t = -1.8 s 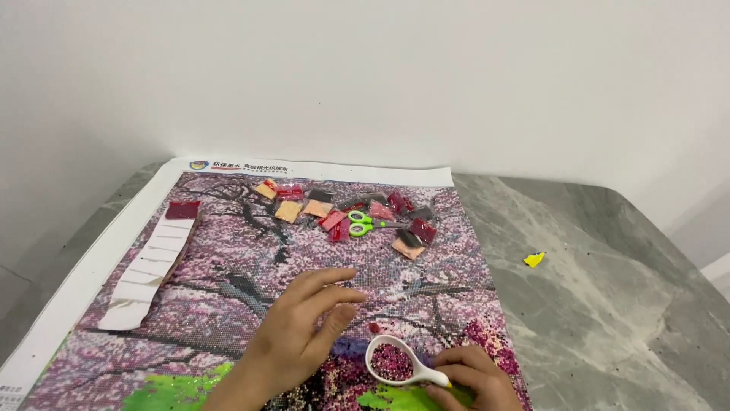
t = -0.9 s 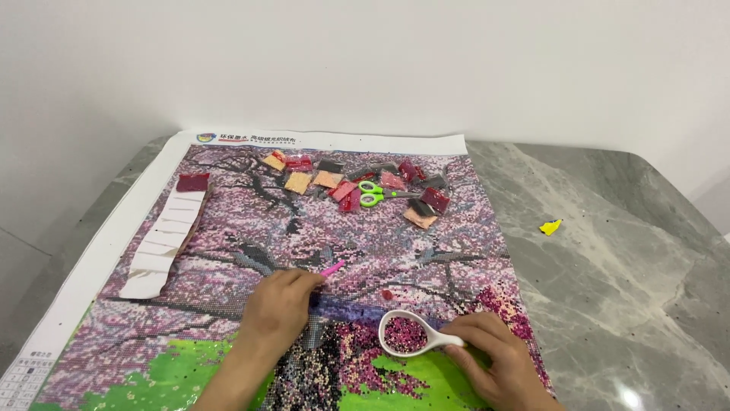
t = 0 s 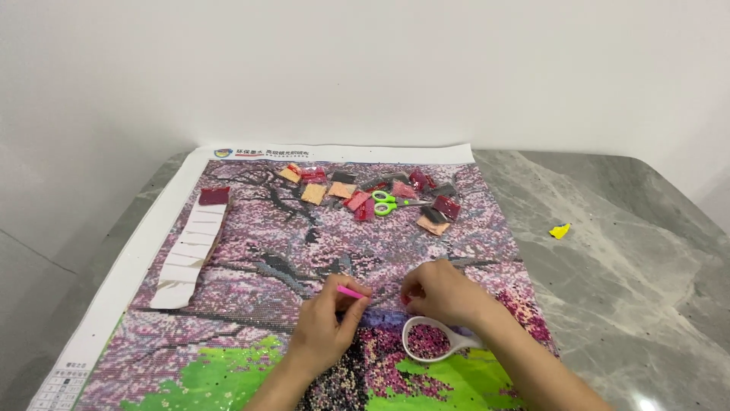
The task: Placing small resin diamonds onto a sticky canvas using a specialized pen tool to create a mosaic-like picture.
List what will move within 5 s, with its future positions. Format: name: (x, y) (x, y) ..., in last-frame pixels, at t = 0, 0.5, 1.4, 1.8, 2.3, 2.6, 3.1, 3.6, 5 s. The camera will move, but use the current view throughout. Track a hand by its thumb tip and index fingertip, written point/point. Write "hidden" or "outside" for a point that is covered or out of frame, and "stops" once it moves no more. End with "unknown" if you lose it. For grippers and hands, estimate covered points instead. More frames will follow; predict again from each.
pink diamond painting pen: (350, 292) (353, 297) (359, 319) (366, 323) (359, 318) stops
small red wax piece: (405, 299) (399, 298) (386, 295) (387, 298) hidden hidden hidden hidden hidden
left hand: (367, 302)/(365, 295) (370, 303)/(367, 297) (377, 318)/(369, 313) (381, 323)/(380, 312) (375, 318)/(374, 312) stops
right hand: (409, 305)/(405, 306) (403, 305)/(400, 311) (388, 297)/(387, 289) (388, 301)/(387, 293) (439, 282)/(428, 279) (457, 311)/(442, 302) (441, 300)/(415, 302) (427, 308)/(447, 328) (428, 307)/(430, 325)

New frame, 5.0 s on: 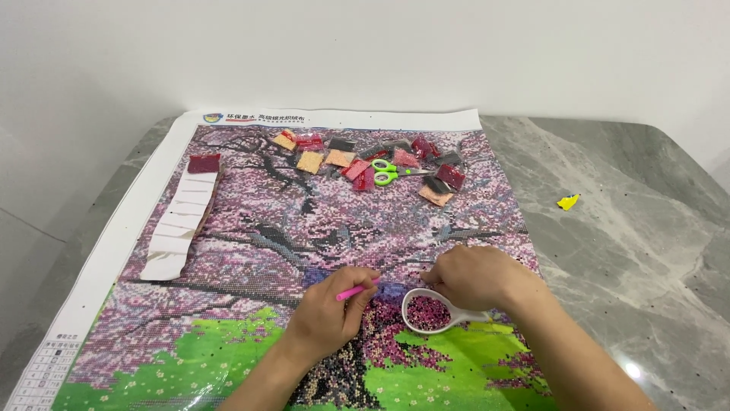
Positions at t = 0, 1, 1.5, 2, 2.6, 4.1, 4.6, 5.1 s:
right hand: (427, 280)/(428, 297) (428, 277)/(438, 289) (434, 268)/(431, 276) (441, 256)/(449, 271) (430, 264)/(442, 281) (477, 273)/(467, 277) (473, 264)/(470, 272) (465, 252)/(456, 259)

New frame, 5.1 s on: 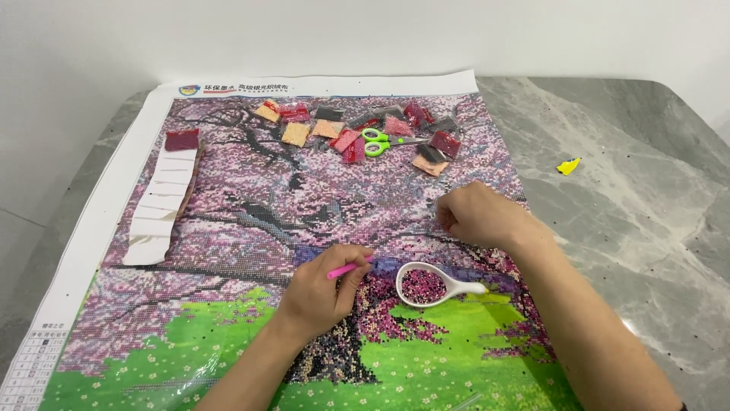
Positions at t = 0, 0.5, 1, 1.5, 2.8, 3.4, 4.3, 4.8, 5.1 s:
pink diamond painting pen: (348, 268) (348, 268) (344, 267) (340, 260) (344, 264) (381, 295) (425, 336) (347, 270) (336, 279)
left hand: (367, 268)/(365, 263) (368, 265)/(365, 265) (365, 264)/(364, 264) (361, 262)/(358, 258) (366, 264)/(364, 263) (402, 318)/(399, 315) (438, 345)/(445, 337) (360, 278)/(367, 272) (346, 296)/(359, 285)
right hand: (461, 223)/(452, 230) (449, 225)/(443, 225) (427, 232)/(433, 231) (424, 227)/(418, 233) (403, 246)/(425, 240) (413, 212)/(423, 223) (424, 219)/(419, 213) (426, 215)/(423, 213) (427, 214)/(425, 211)

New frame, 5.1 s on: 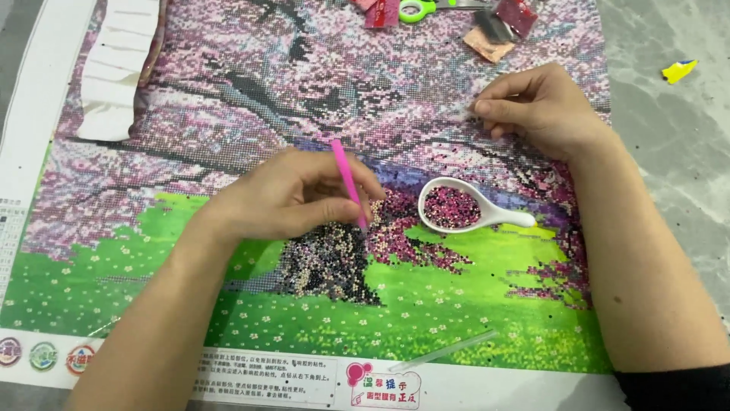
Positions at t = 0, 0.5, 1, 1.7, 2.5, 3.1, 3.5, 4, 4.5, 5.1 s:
pink diamond painting pen: (349, 185) (377, 221) (387, 234) (386, 219) (393, 277) (479, 320) (473, 318) (442, 273) (388, 247) (389, 235)
left hand: (361, 209)/(379, 197) (388, 252)/(402, 248) (397, 259)/(410, 257) (400, 247)/(413, 242) (379, 279)/(392, 276) (496, 335)/(505, 326) (486, 327)/(495, 323) (461, 299)/(454, 280) (412, 272)/(418, 272) (397, 256)/(401, 256)

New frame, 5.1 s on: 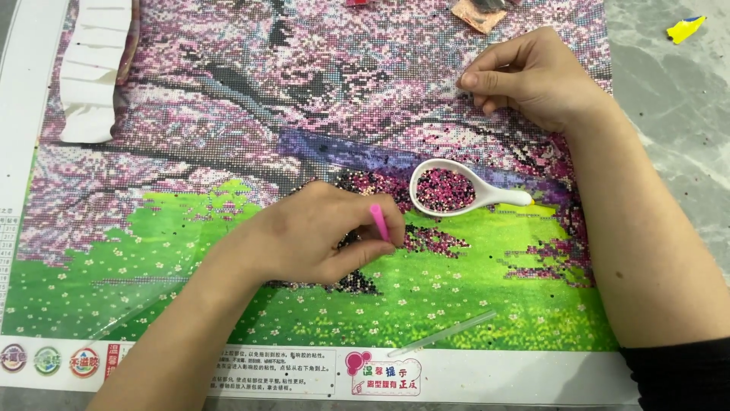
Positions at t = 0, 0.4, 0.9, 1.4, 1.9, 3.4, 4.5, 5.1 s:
pink diamond painting pen: (380, 224) (386, 227) (381, 218) (380, 217) (382, 219) (384, 208) (381, 204) (411, 270)
left hand: (388, 245)/(393, 244) (390, 247)/(395, 247) (392, 244)/(396, 240) (386, 243)/(389, 242) (390, 244)/(391, 244) (397, 242)/(394, 234) (400, 238)/(400, 229) (436, 292)/(448, 284)

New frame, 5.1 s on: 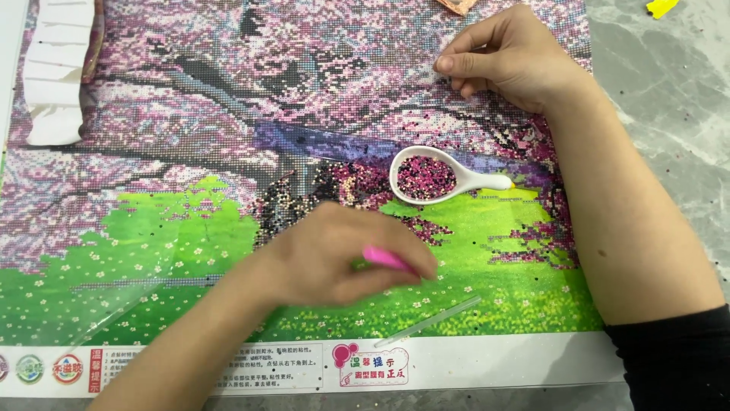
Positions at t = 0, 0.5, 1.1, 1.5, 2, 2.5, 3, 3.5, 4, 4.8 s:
pink diamond painting pen: (390, 260) (507, 245) (511, 219) (515, 232) (550, 295) (551, 315) (548, 315) (533, 272) (286, 169) (340, 202)
left hand: (415, 281)/(428, 272) (531, 261)/(540, 252) (516, 236)/(527, 221) (516, 248)/(535, 230) (542, 313)/(539, 306) (543, 334)/(523, 326) (541, 335)/(525, 326) (550, 312)/(560, 304) (318, 187)/(331, 176) (358, 227)/(361, 218)

